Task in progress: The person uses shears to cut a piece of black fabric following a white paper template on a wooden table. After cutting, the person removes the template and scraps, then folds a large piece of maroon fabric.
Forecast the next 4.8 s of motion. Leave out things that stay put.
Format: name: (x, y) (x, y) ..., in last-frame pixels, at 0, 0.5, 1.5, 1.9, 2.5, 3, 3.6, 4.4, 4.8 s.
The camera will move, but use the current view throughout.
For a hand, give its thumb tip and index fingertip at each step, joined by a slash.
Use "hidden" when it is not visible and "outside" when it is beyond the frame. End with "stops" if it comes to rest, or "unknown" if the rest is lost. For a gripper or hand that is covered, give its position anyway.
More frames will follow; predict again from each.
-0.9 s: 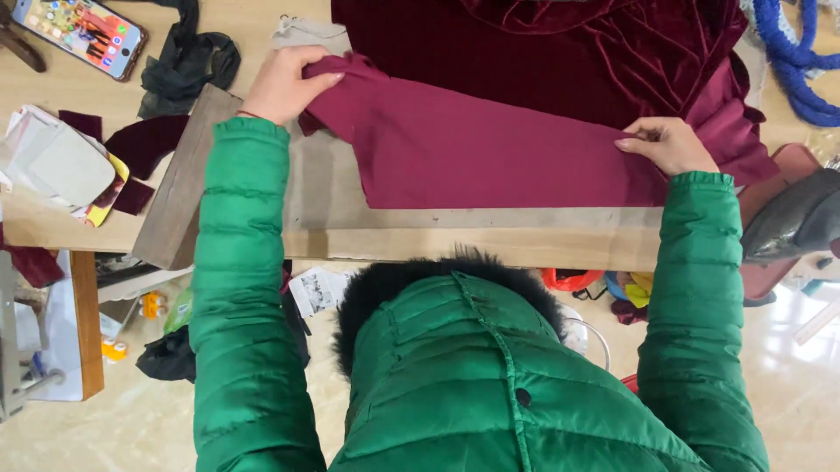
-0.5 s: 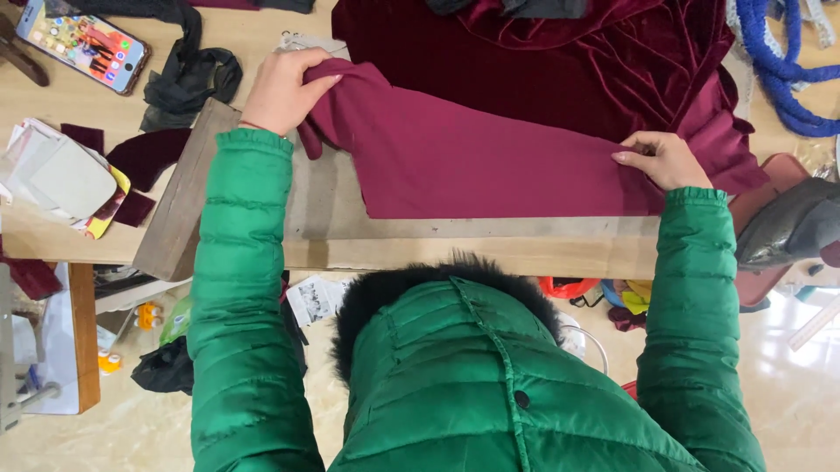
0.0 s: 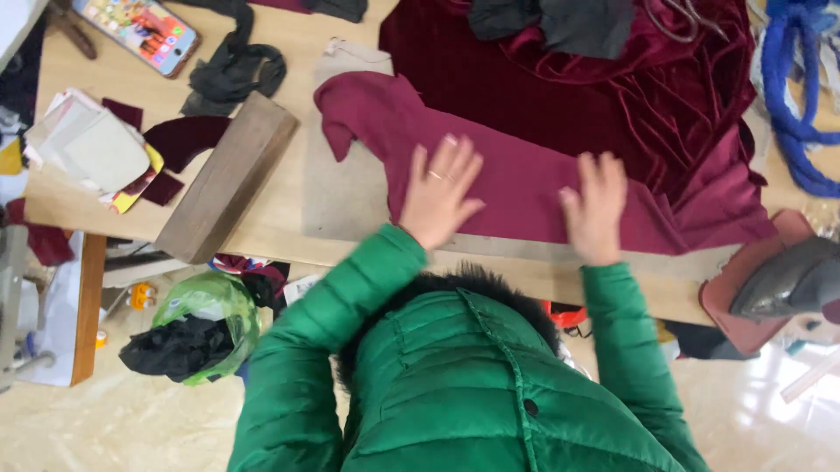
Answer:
left hand: (479, 195)/(477, 152) (430, 192)/(404, 151) (418, 156)/(411, 150) (411, 185)/(408, 173) (411, 172)/(401, 169) (387, 168)/(374, 152) (406, 212)/(392, 209) (403, 206)/(385, 209) (352, 115)/(321, 90)
right hand: (566, 188)/(585, 155) (540, 197)/(563, 162) (434, 155)/(440, 127) (474, 136)/(463, 123) (476, 133)/(467, 119) (479, 134)/(466, 121) (422, 172)/(430, 139) (430, 91)/(423, 74) (414, 103)/(415, 87)

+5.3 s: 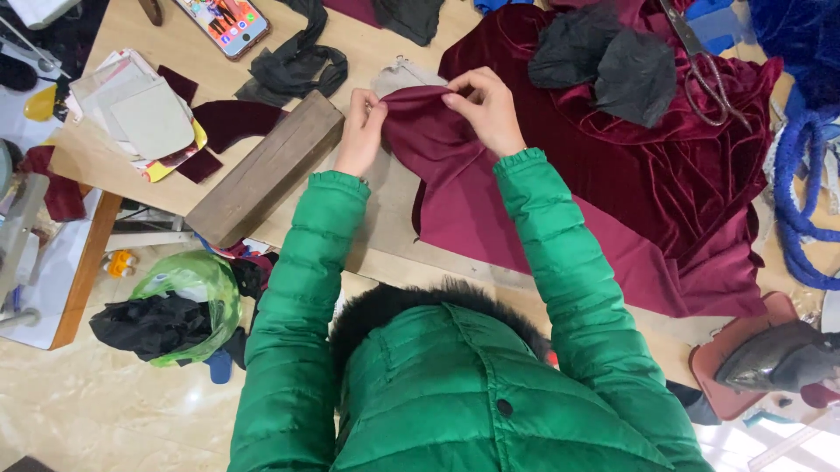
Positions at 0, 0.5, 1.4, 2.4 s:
left hand: (380, 103)/(375, 109) (380, 137)/(373, 109) (400, 164)/(396, 142) (409, 197)/(373, 141)
right hand: (442, 97)/(447, 94) (405, 85)/(406, 78) (469, 138)/(472, 134) (448, 86)/(436, 79)

